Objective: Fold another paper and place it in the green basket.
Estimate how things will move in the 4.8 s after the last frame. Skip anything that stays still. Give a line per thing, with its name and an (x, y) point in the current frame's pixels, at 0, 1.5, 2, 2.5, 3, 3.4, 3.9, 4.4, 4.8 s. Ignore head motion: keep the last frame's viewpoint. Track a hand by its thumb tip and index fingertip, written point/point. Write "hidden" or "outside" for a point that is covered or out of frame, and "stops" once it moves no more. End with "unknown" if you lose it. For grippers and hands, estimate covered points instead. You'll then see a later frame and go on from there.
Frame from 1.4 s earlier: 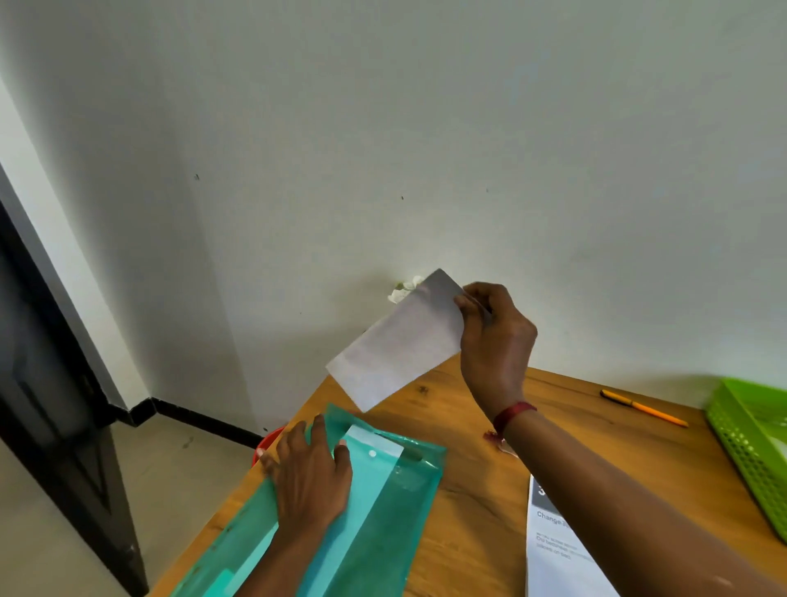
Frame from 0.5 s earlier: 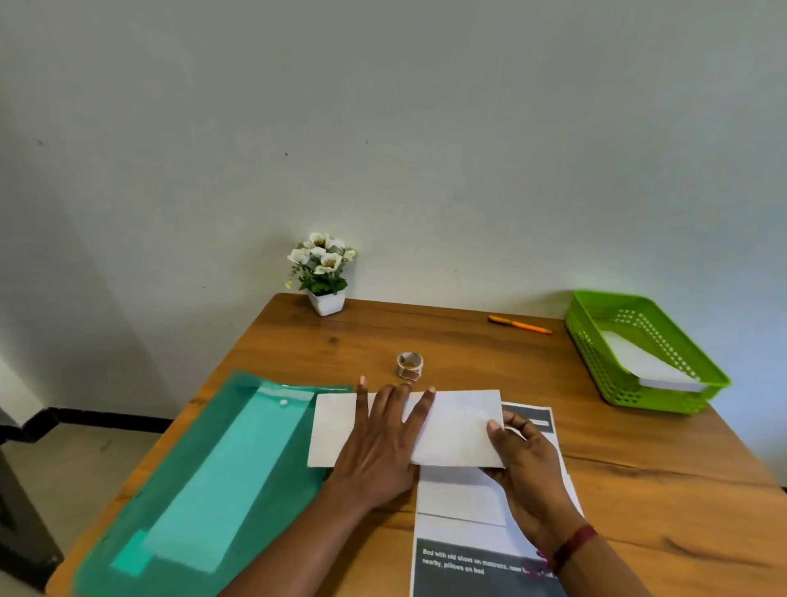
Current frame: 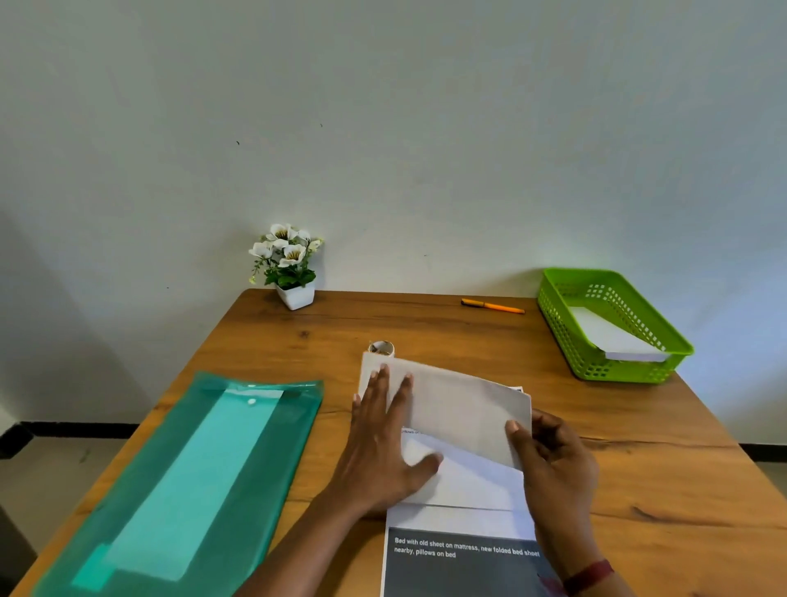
white envelope: (445, 410) (389, 448) (387, 438) (396, 418) (399, 416) (392, 427) (378, 428) (333, 449) (330, 450)
left hand: (435, 440)/(405, 368) (386, 429)/(406, 395) (443, 483)/(434, 376) (419, 460)/(436, 367) (369, 443)/(392, 366) (378, 467)/(381, 382) (397, 461)/(395, 393) (350, 480)/(350, 412) (375, 477)/(345, 409)
right hand: (510, 428)/(518, 418) (481, 433)/(472, 412) (479, 424)/(466, 409) (466, 429)/(459, 407) (479, 428)/(477, 416) (473, 435)/(470, 423) (463, 435)/(463, 429) (481, 463)/(486, 444) (470, 475)/(481, 445)

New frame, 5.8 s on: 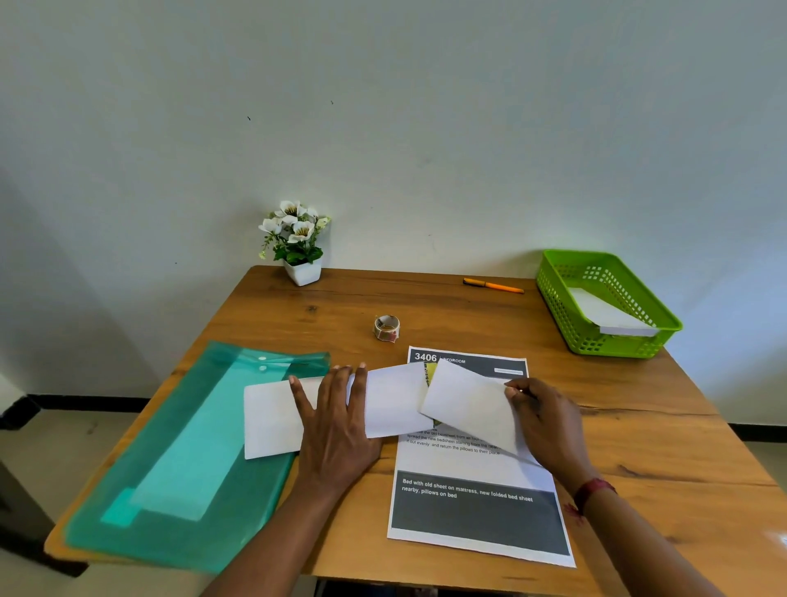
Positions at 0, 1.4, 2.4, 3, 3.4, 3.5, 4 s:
white envelope: (341, 410) (345, 411) (342, 410) (345, 410) (345, 410) (345, 410) (358, 403)
folded white paper: (480, 410) (477, 407) (473, 396) (442, 402) hidden hidden hidden
left hand: (379, 439)/(357, 371) (388, 440)/(364, 374) (388, 446)/(358, 374) (388, 447)/(358, 376) (391, 448)/(360, 375) (390, 449)/(360, 375) (405, 437)/(375, 356)
right hand: (512, 391)/(510, 392) (485, 378)/(481, 381) (520, 404)/(523, 389) (466, 403)/(448, 397) (439, 399)/(421, 402) (430, 403)/(419, 405) (447, 396)/(453, 373)

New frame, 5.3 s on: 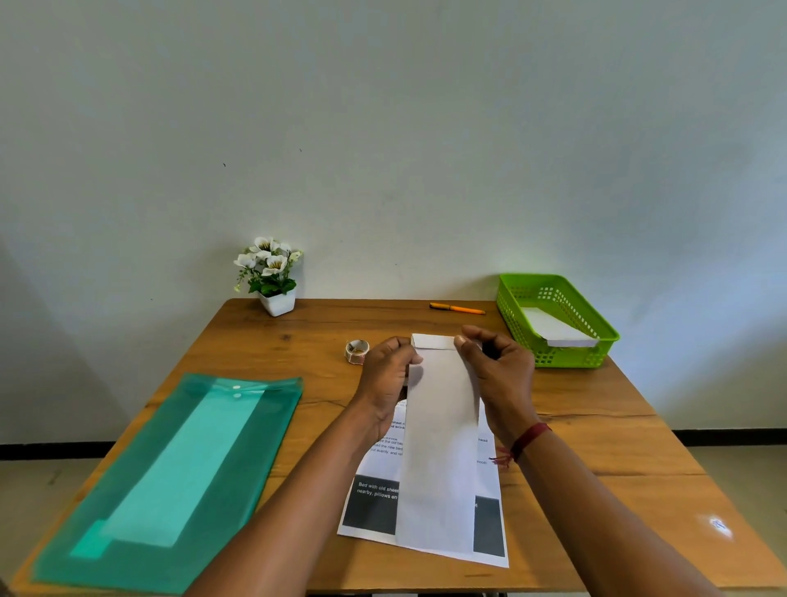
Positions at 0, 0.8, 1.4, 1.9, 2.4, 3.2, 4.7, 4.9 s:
white envelope: (439, 441) (433, 420) (421, 392) (418, 434) (412, 444) stops
small roll of stamp stickers: (357, 352) (357, 352) (357, 352) (357, 352) (357, 352) (357, 352) (375, 352) (401, 384)
left hand: (420, 356)/(426, 355) (398, 323)/(398, 331) (359, 389)/(360, 376) (347, 419)/(351, 411) (354, 428)/(343, 419) (400, 445)/(395, 407) (383, 360)/(378, 354) (411, 387)/(408, 386)
right hand: (458, 340)/(464, 333) (436, 371)/(440, 359) (465, 405)/(459, 400) (441, 464)/(433, 449) (420, 443)/(428, 413) (414, 450)/(425, 410) (439, 454)/(445, 449) (443, 446)/(444, 435)

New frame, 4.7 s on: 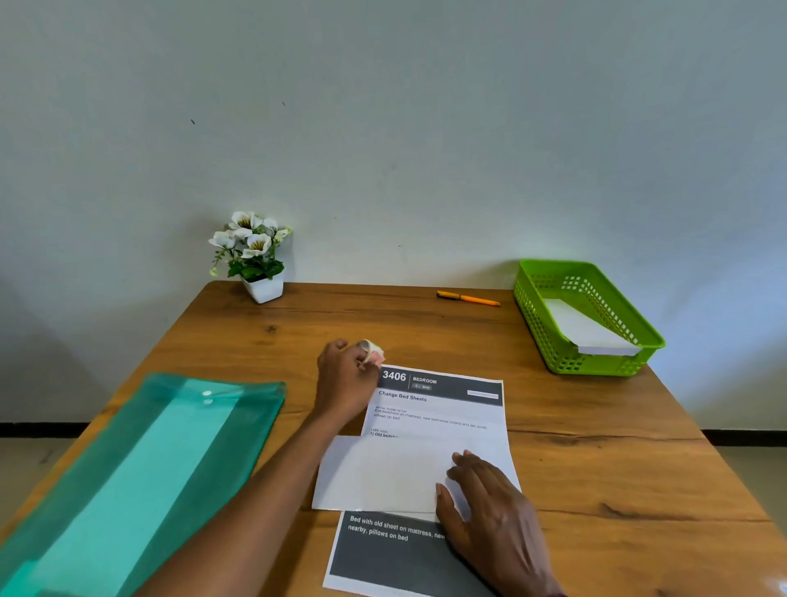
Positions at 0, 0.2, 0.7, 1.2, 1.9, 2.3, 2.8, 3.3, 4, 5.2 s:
small roll of stamp stickers: (370, 353) (399, 399) (428, 458) (435, 467) (435, 459) (437, 460) (439, 466) (438, 472) (432, 464) (326, 357)
small pink-orange stamp sticker: hidden hidden hidden hidden hidden (457, 469) (454, 471) (450, 477) (462, 466) (492, 451)
left hand: (379, 364)/(374, 356) (411, 402)/(408, 400) (444, 473)/(433, 454) (448, 489)/(435, 467) (440, 474)/(433, 458) (441, 476)/(431, 461) (431, 469)/(431, 469) (430, 470)/(430, 476) (424, 456)/(419, 465) (344, 388)/(338, 355)
right hand: (442, 490)/(449, 481) (448, 483)/(449, 465) (455, 474)/(450, 451) (462, 470)/(461, 468) (468, 470)/(470, 467) (470, 470)/(469, 467) (465, 468)/(465, 466) (457, 477)/(458, 474) (468, 469)/(470, 469) (505, 454)/(495, 438)

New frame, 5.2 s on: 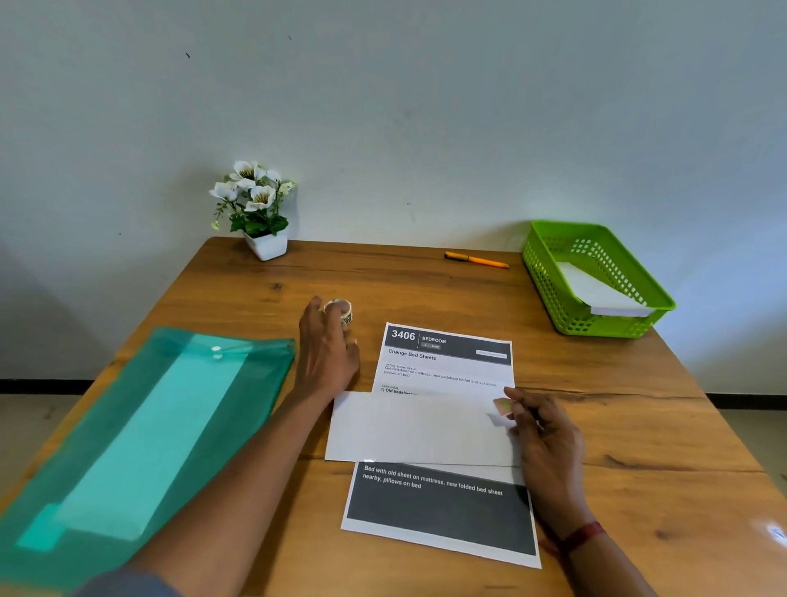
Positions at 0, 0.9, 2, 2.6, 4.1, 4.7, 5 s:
white envelope: (423, 428) (423, 428) (423, 428) (423, 428) (428, 429) (427, 428) (434, 413)
small pink-orange stamp sticker: (503, 406) (516, 413) (509, 409) (512, 408) (514, 418) (503, 401) (503, 379)
left hand: (355, 345)/(349, 312) (497, 439)/(498, 425) (495, 442)/(500, 410) (495, 445)/(502, 410) (351, 384)/(341, 377) (390, 399)/(363, 416) (395, 385)/(388, 398)
right hand: (515, 408)/(507, 394) (516, 404)/(515, 408) (509, 399)/(508, 402) (515, 400)/(513, 399) (456, 468)/(446, 448) (433, 470)/(429, 458) (454, 458)/(451, 448)

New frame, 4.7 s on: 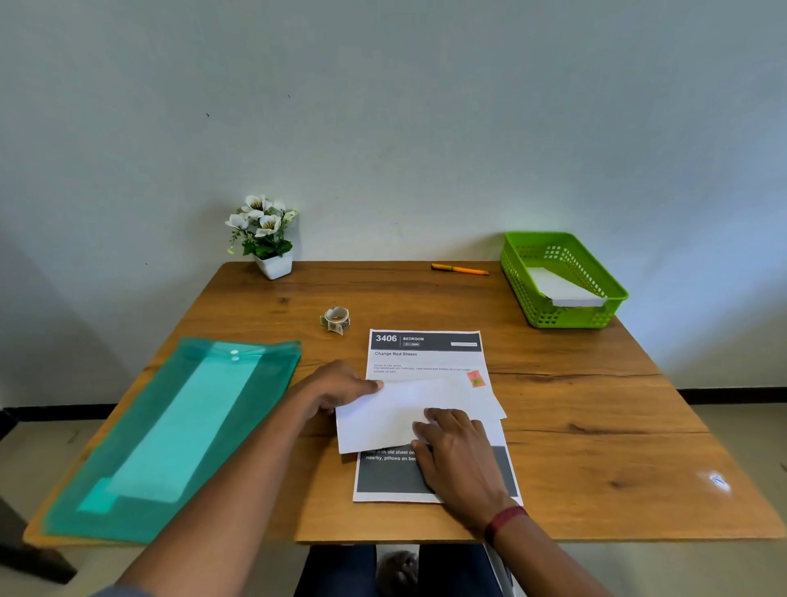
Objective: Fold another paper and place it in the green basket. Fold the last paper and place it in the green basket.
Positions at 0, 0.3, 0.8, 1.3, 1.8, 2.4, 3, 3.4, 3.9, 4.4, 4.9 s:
white envelope: (416, 410) (420, 395) (482, 311) (559, 258) (563, 278) stops
printed sheet with dark bands: (430, 404) (430, 404) (430, 404) (430, 404) (430, 404) (430, 404) (432, 410) (435, 411) (436, 418) stops
small pink-orange stamp sticker: (476, 378) (474, 358) (497, 243) (533, 216) (532, 261) hidden hidden hidden hidden hidden hidden
left hand: (382, 384)/(360, 399) (385, 370)/(380, 382) (455, 315)/(456, 331) (558, 291)/(540, 283) (565, 291)/(547, 284) (515, 309)/(511, 288) (388, 383)/(388, 362) (389, 374)/(376, 349) (395, 389)/(400, 318) (397, 387)/(396, 306) (391, 381)/(393, 354)
right hand: (419, 438)/(416, 431) (435, 426)/(434, 419) (491, 359)/(483, 361) (600, 272)/(596, 294) (595, 270)/(616, 296) (541, 293)/(546, 288) (450, 383)/(451, 370) (466, 388)/(462, 372) (455, 376)/(450, 324) (451, 374)/(451, 315) (460, 385)/(453, 370)

